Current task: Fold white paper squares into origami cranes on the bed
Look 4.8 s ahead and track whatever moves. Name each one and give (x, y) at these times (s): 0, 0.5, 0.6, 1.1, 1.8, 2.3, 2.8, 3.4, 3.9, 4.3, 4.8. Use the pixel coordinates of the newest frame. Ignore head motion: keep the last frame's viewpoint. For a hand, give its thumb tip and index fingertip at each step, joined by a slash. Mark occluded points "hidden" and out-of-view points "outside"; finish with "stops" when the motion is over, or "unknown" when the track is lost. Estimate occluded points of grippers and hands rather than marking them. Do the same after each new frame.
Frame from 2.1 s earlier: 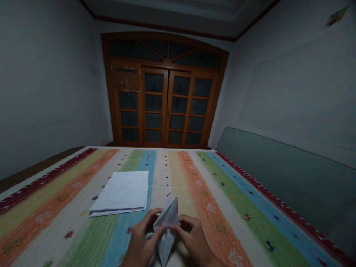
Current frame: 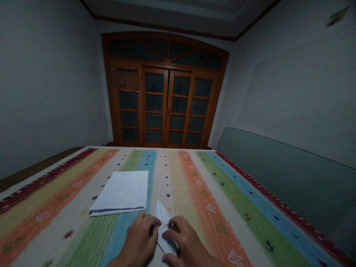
folded white origami paper: (163, 228) (166, 226) (166, 226) (167, 231) stops
left hand: (155, 228)/(162, 229) (159, 236)/(163, 236) (161, 232)/(163, 236) (159, 232)/(161, 236) (159, 233)/(168, 225) (160, 235)/(170, 221) (159, 233)/(169, 215) (159, 234)/(166, 228) (159, 234)/(169, 219) (160, 234)/(166, 230) (160, 240)/(166, 234)
right hand: (165, 263)/(162, 239) (176, 236)/(168, 234) (172, 243)/(168, 237) (174, 236)/(171, 235) (177, 232)/(172, 224) (177, 229)/(169, 226) (176, 229)/(170, 223) (176, 229)/(172, 226) (176, 228)/(169, 231) (178, 233)/(171, 233) (178, 237)/(173, 237)

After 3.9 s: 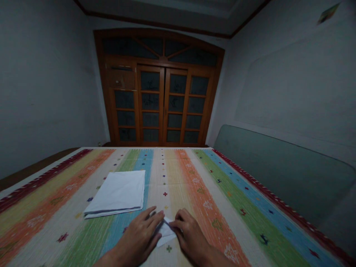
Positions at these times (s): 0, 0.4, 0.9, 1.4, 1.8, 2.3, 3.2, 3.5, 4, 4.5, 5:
folded white origami paper: (166, 232) (165, 231) (165, 230) (166, 230) (165, 230) (166, 230) (162, 232) (161, 232) (162, 232) (163, 229) (164, 222)
left hand: (156, 233)/(166, 217) (158, 233)/(163, 229) (157, 239)/(163, 233) (157, 233)/(164, 231) (156, 225)/(162, 225) (159, 225)/(159, 226) (150, 224)/(149, 225) (147, 227)/(148, 224) (152, 228)/(156, 221) (153, 226)/(158, 222) (155, 224)/(158, 230)
right hand: (174, 227)/(166, 229) (175, 231)/(168, 232) (176, 235)/(171, 235) (175, 232)/(172, 236) (176, 226)/(171, 228) (180, 226)/(177, 226) (176, 231)/(173, 227) (176, 230)/(174, 227) (178, 230)/(173, 227) (176, 233)/(170, 223) (181, 221)/(171, 222)

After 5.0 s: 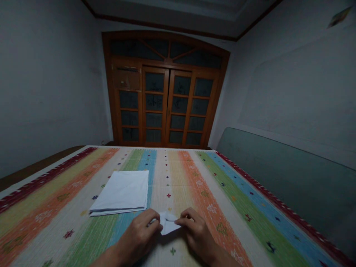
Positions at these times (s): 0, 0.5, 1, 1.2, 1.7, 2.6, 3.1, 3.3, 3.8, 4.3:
left hand: (159, 226)/(161, 232) (156, 235)/(158, 234) (159, 225)/(160, 232) (157, 225)/(159, 228) (158, 225)/(159, 227) (158, 230)/(163, 231) (159, 229)/(169, 223) (159, 229)/(166, 228) (160, 228)/(165, 232) (158, 230)/(161, 230)
right hand: (184, 224)/(174, 224) (178, 228)/(172, 228) (177, 226)/(174, 229) (177, 227)/(174, 228) (174, 224)/(173, 226) (174, 229)/(169, 222) (175, 229)/(169, 226) (175, 229)/(167, 229) stops

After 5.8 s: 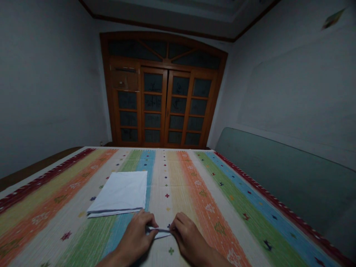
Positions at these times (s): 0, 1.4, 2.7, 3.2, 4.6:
folded white origami paper: (162, 232) (163, 232) (162, 223) (165, 229) (161, 222)
left hand: (155, 231)/(155, 231) (155, 228)/(156, 232) (159, 226)/(162, 218) (165, 220)/(164, 222) (159, 223)/(161, 216)
right hand: (174, 230)/(169, 234) (174, 234)/(167, 234) (172, 225)/(171, 231) (162, 232)/(170, 236) (161, 214)/(167, 217)

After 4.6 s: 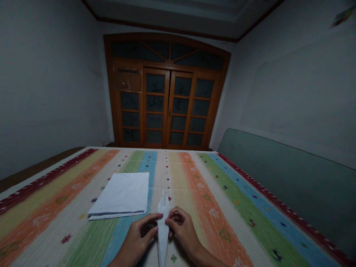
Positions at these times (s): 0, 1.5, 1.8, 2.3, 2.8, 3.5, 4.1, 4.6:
folded white origami paper: (164, 226) (162, 228) (161, 226) (161, 218) (162, 209) (164, 216) (159, 226) (158, 230)
left hand: (161, 227)/(163, 220) (162, 226)/(161, 225) (161, 226)/(160, 227) (160, 219)/(155, 223) (158, 220)/(154, 219) (159, 228)/(157, 226) (156, 219)/(156, 216) (145, 228)/(151, 232)
right hand: (164, 218)/(169, 221) (162, 223)/(161, 226) (162, 224)/(163, 217) (161, 218)/(165, 225) (160, 219)/(162, 224) (159, 226)/(161, 227) (160, 235)/(161, 234) (158, 236)/(159, 238)

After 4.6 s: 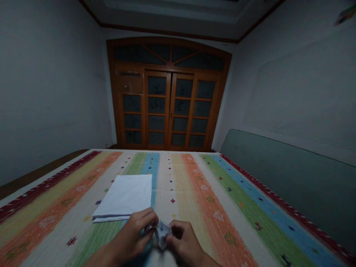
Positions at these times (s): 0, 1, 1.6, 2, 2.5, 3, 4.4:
folded white origami paper: (162, 233) (163, 229) (163, 229) (164, 227) (163, 230) (161, 233) (157, 250)
left hand: (150, 231)/(156, 235) (157, 225)/(157, 230) (155, 225)/(156, 228) (159, 222)/(160, 228) (157, 227)/(156, 234) (153, 228)/(156, 232) (155, 232)/(162, 240)
right hand: (162, 240)/(164, 241) (165, 236)/(163, 237) (166, 236)/(163, 237) (164, 233)/(163, 234) (163, 235)/(162, 237) (163, 238)/(160, 238) (165, 247)/(161, 240)

